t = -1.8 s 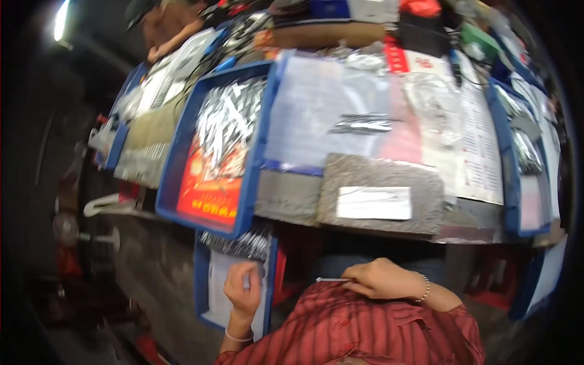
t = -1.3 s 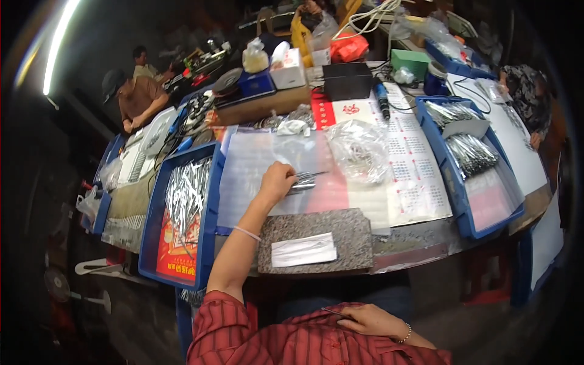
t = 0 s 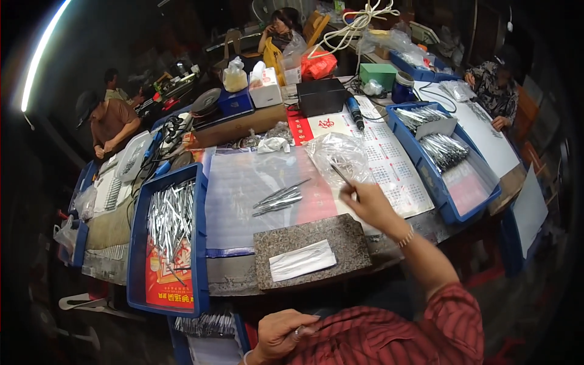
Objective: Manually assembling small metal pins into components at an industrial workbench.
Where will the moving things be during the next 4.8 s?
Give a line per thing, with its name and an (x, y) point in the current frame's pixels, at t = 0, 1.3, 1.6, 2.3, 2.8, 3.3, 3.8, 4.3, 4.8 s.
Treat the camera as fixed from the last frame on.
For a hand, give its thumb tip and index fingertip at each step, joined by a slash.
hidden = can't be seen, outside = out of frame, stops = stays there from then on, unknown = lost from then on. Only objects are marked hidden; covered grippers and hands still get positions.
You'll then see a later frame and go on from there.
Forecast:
small hammer with thin dark handle: (346, 181) (369, 275) (365, 287) (336, 317) (347, 312) (339, 294) (352, 256) (336, 242) (318, 254)
slim silver metal component: (299, 332) (326, 289) (324, 300) (317, 293) (319, 295) (312, 283) (308, 263) (307, 263) (290, 269)
small silver metal clip: hidden (335, 290) (327, 289) (316, 290) (318, 293) hidden hidden hidden hidden
left hand: (315, 329)/(316, 319) (320, 289)/(322, 283) (303, 288)/(316, 282) (300, 282)/(312, 280) (303, 286)/(313, 285) (300, 288)/(300, 282) (290, 276)/(291, 268) (291, 277)/(293, 268) (282, 278)/(280, 270)
right hand: (344, 200)/(346, 196) (347, 296)/(344, 290) (342, 297)/(338, 287) (332, 308)/(325, 293) (333, 307)/(326, 295) (334, 285)/(327, 275) (334, 255)/(330, 250) (316, 246)/(316, 240) (294, 263)/(299, 259)

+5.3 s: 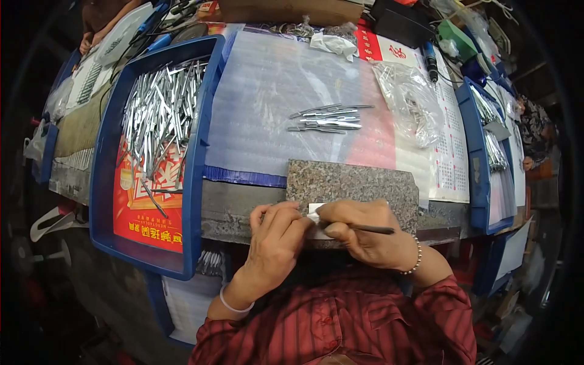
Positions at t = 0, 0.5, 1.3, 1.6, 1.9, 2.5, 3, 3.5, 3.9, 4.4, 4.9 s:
small hammer with thin dark handle: (360, 227) (402, 231) (407, 231) (399, 246) (396, 248) (369, 269) (340, 266) (315, 279) (316, 281) (312, 286) (299, 292)
slim silver metal component: (314, 221) (330, 224) (347, 256) (340, 269) (340, 274) (326, 285) (178, 287) (166, 277) (167, 278) (166, 279) hidden
left hand: (300, 235)/(309, 222) (304, 230)/(309, 223) (306, 264)/(309, 263) (310, 278)/(314, 277) (312, 285)/(313, 283) (310, 293)/(312, 285) (179, 294)/(179, 293) (169, 285)/(167, 287) (162, 291)/(162, 292) (168, 293)/(166, 292) (190, 293)/(190, 288)
right hand: (324, 235)/(334, 225) (376, 230)/(364, 214) (389, 243)/(378, 239) (367, 265)/(364, 258) (365, 271)/(362, 265) (346, 284)/(344, 280) (324, 280)/(323, 277) (315, 290)/(317, 284) (322, 289)/(321, 283) (320, 293)/(319, 287) (314, 296)/(316, 289)

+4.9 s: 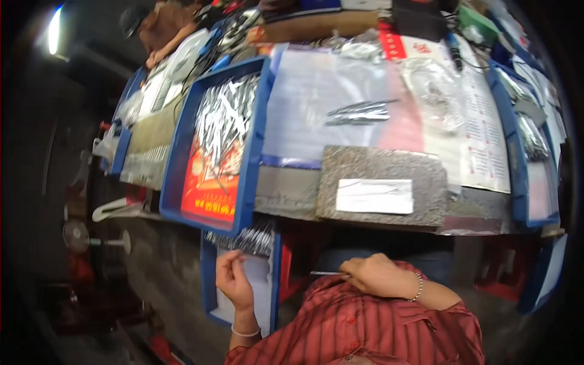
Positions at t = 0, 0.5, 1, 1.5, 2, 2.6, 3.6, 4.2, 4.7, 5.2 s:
small hammer with thin dark handle: (334, 273) (382, 269) (375, 268) (377, 268) (458, 232) (442, 234) (459, 132) (456, 255) (461, 242) (419, 277)
slim silver metal component: hidden hidden hidden hidden hidden (390, 264) (352, 256) (409, 261) (395, 267) (393, 258)
small silver metal clip: hidden hidden hidden hidden hidden hidden hidden (420, 259) (438, 238) (391, 249)
left hand: (237, 259)/(237, 253) (343, 106)/(342, 102) (339, 101)/(339, 95) (343, 102)/(346, 96) (401, 232)/(415, 213) (386, 272)/(396, 266) (357, 259)/(362, 247) (398, 266)/(402, 261) (393, 251)/(400, 245) (378, 234)/(395, 240)
right hand: (347, 279)/(350, 273) (384, 280)/(386, 272) (380, 280)/(383, 271) (382, 279)/(383, 271) (426, 252)/(426, 231) (414, 256)/(413, 251) (461, 163)/(458, 154) (433, 261)/(432, 248) (425, 253)/(424, 236) (401, 269)/(402, 254)

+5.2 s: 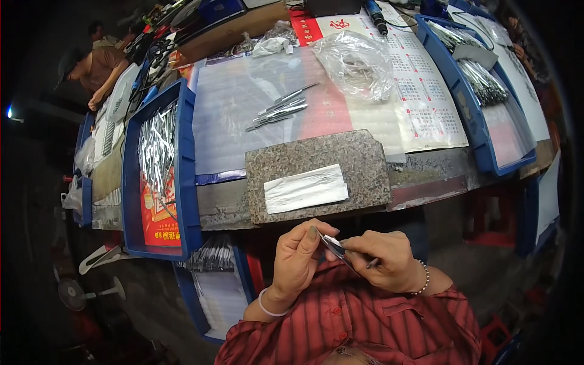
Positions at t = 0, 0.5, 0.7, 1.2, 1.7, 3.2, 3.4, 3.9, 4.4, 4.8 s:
small hammer with thin dark handle: (372, 263) (352, 277) (354, 287) (351, 260) (376, 219) (297, 200) (269, 209) (336, 190) (354, 193) (360, 212)
slim silver metal component: (336, 250) (324, 245) (328, 246) (314, 229) (304, 195) (282, 201) (289, 199) (291, 197) (301, 228) (304, 243)
left hand: (310, 229)/(334, 230) (304, 230)/(325, 228) (312, 235)/(329, 233) (295, 231)/(294, 224) (286, 205)/(285, 199) (272, 210)/(270, 200) (273, 209)/(270, 200) (271, 207)/(269, 201) (270, 237)/(265, 234) (282, 253)/(280, 246)
right hand: (351, 257)/(344, 243) (340, 264)/(332, 250) (347, 261)/(339, 252) (332, 242)/(331, 221) (352, 220)/(340, 193) (264, 206)/(271, 191) (261, 247)/(262, 191) (307, 191)/(313, 180) (334, 216)/(325, 209) (329, 236)/(327, 230)

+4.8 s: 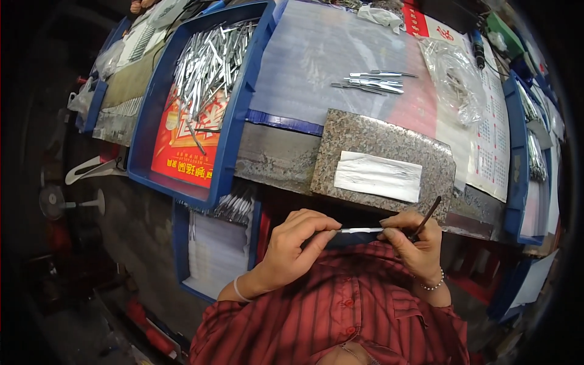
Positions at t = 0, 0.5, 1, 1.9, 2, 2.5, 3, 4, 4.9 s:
small hammer with thin dark handle: (424, 222) (404, 239) (400, 237) (399, 210) (414, 217) (449, 217) (400, 239) (344, 269) (397, 263)
slim silver metal component: (360, 231) (355, 242) (347, 248) (360, 177) (363, 181) (376, 190) (212, 239) hidden hidden
slim silver metal component: hidden hidden hidden hidden hidden hidden hidden (414, 75) (386, 71)
left hand: (331, 233)/(334, 226) (332, 242)/(334, 237) (330, 252)/(329, 246) (350, 192)/(352, 185) (347, 193)/(348, 186) (342, 193)/(344, 184) (209, 246)/(209, 246) (328, 148)/(334, 142) (366, 75)/(360, 66)
right hand: (386, 232)/(384, 226) (375, 245)/(373, 238) (370, 244)/(368, 239) (366, 198)/(370, 177) (374, 205)/(380, 186) (464, 215)/(426, 198) (375, 242)/(367, 241) (345, 278)/(346, 270) (387, 267)/(389, 256)

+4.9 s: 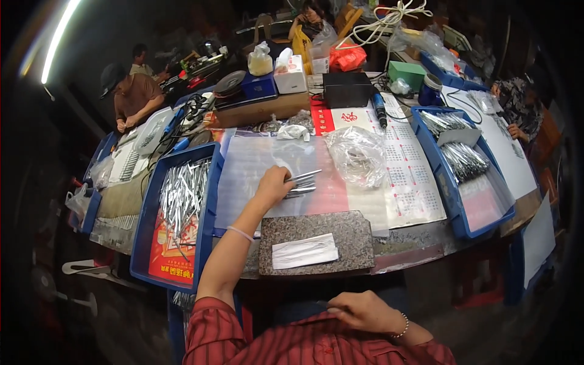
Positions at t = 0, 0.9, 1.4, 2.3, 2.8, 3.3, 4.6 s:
small hammer with thin dark handle: (341, 309) (377, 259) (353, 147) (340, 156) (371, 187) (359, 309) (335, 324)
slim silver metal component: (303, 175) (317, 281) (269, 293) (278, 314) (300, 304) (315, 298) (306, 291)
left hand: (291, 184)/(286, 178) (304, 286)/(301, 279) (263, 294)/(269, 289) (266, 301)/(279, 299) (284, 294)/(295, 285) (301, 289)/(314, 285) (302, 297)/(303, 289)
right hand: (332, 314)/(332, 306) (340, 288)/(338, 281) (356, 161)/(353, 158) (353, 163)/(352, 162) (366, 208)/(364, 198) (337, 309)/(328, 294) (328, 304)/(321, 293)

